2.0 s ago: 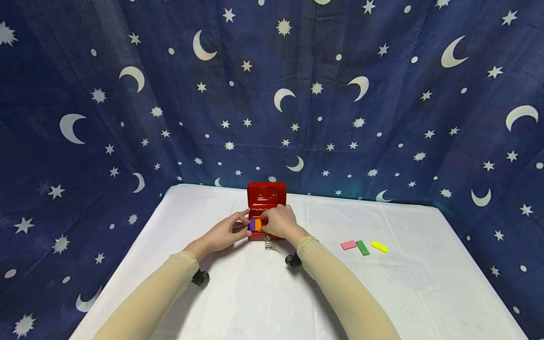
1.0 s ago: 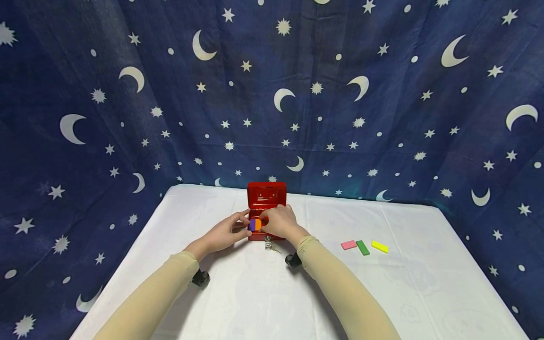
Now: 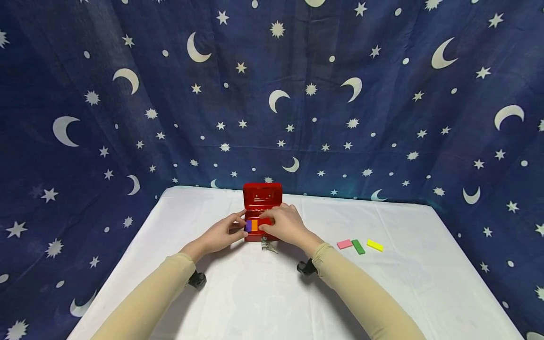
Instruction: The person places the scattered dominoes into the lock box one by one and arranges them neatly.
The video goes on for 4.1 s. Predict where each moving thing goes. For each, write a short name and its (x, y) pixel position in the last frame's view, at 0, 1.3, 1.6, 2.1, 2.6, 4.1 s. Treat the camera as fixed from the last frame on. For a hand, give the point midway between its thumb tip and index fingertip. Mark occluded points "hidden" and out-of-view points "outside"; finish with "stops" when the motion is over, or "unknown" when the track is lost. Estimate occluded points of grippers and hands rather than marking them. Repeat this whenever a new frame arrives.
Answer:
right hand: (261, 224) (293, 225) (304, 228) (335, 228) (364, 229) (386, 254)

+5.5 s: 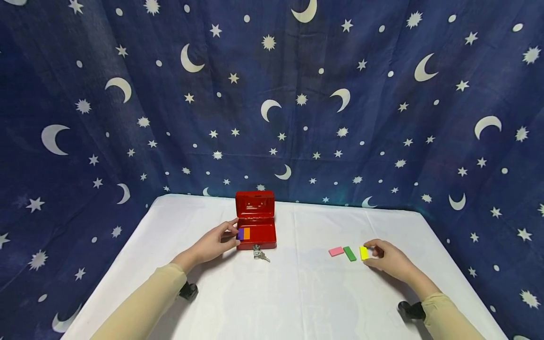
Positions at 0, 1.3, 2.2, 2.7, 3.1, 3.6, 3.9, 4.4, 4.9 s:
yellow domino: (364, 253) (364, 253) (363, 253) (363, 253) (364, 252) (365, 252) (366, 247) (352, 241) (332, 235)
right hand: (367, 256) (369, 256) (369, 257) (369, 256) (369, 256) (370, 256) (371, 251) (356, 243) (336, 237)

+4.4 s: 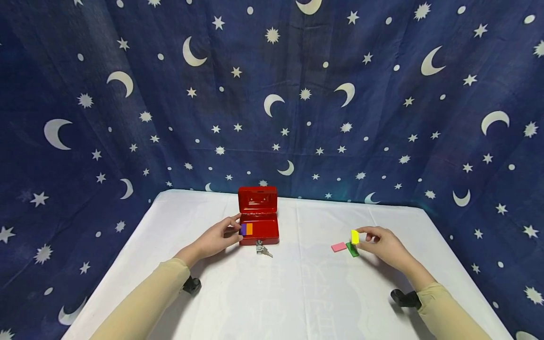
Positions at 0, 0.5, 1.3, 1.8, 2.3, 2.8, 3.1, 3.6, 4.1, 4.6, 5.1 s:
yellow domino: (355, 237) (335, 231) (318, 227) (309, 227) (296, 225) (287, 226) (282, 225) (275, 224) (269, 224) (264, 224) (261, 224)
right hand: (359, 239) (339, 234) (320, 231) (312, 230) (299, 228) (290, 228) (285, 227) (278, 227) (272, 225) (268, 225) (264, 225)

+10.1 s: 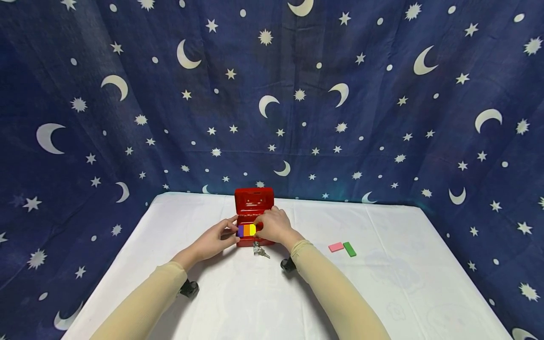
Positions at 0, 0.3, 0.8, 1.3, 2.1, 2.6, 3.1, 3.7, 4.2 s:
right hand: (256, 232) (256, 232) (257, 225) (276, 223) (309, 228) (328, 232) (342, 236) (349, 247) (352, 251)

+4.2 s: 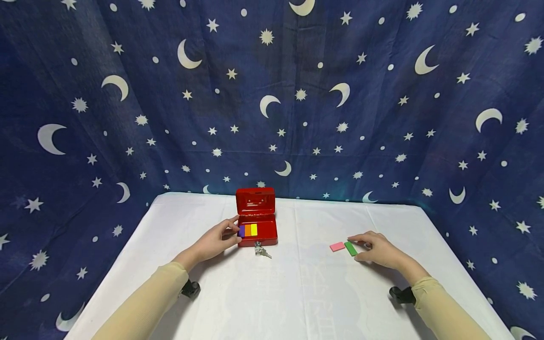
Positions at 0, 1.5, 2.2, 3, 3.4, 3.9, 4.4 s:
green domino: (351, 248) (351, 249) (351, 249) (351, 249) (351, 249) (352, 243) (337, 232)
right hand: (354, 251) (355, 251) (356, 251) (355, 252) (356, 251) (357, 245) (341, 234)

